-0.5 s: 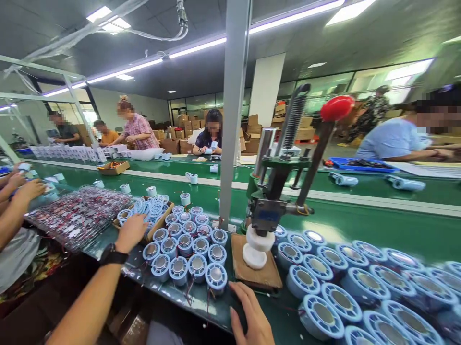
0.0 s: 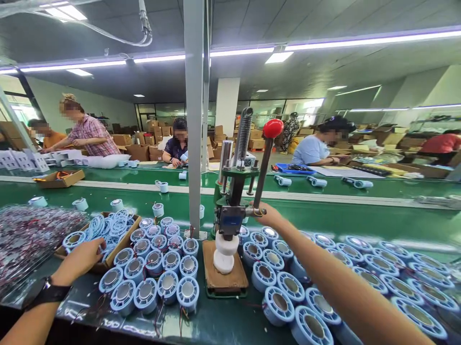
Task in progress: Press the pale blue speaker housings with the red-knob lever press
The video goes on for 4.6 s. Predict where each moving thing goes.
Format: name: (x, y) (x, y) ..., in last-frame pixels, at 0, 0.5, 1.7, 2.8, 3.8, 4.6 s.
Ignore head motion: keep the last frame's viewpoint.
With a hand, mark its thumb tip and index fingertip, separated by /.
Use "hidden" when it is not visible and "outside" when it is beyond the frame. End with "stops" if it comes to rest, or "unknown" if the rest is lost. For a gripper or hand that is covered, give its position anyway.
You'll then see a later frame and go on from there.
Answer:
red-knob press lever: (265, 163) (265, 163) (265, 163) (265, 163) (280, 277) (265, 165)
pale blue speaker housing: hidden hidden (256, 341) (217, 300) (225, 256) (223, 316)
pale blue slotted plastic ring: hidden (81, 240) (225, 323) (217, 295) hidden (223, 313)
left hand: (99, 251)/(103, 251) (86, 239)/(93, 235) (225, 337)/(224, 299) (218, 309)/(217, 274) (230, 267)/(229, 237) (216, 339)/(225, 294)

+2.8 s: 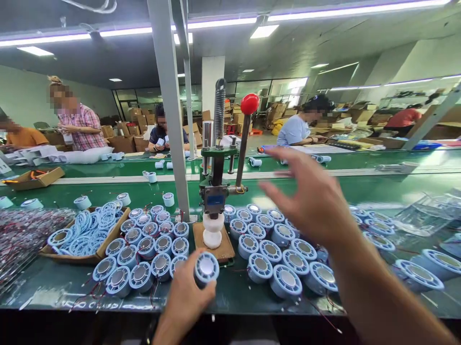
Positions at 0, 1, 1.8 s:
red-knob press lever: (244, 140) (258, 243) (244, 144)
pale blue speaker housing: (206, 270) (213, 233) (213, 282)
pale blue slotted plastic ring: (207, 266) hidden (213, 281)
left hand: (208, 277)/(206, 249) (217, 242)/(216, 216) (207, 301)/(214, 265)
right hand: (259, 180)/(257, 146) (279, 301)/(267, 290) (232, 261)/(229, 244)

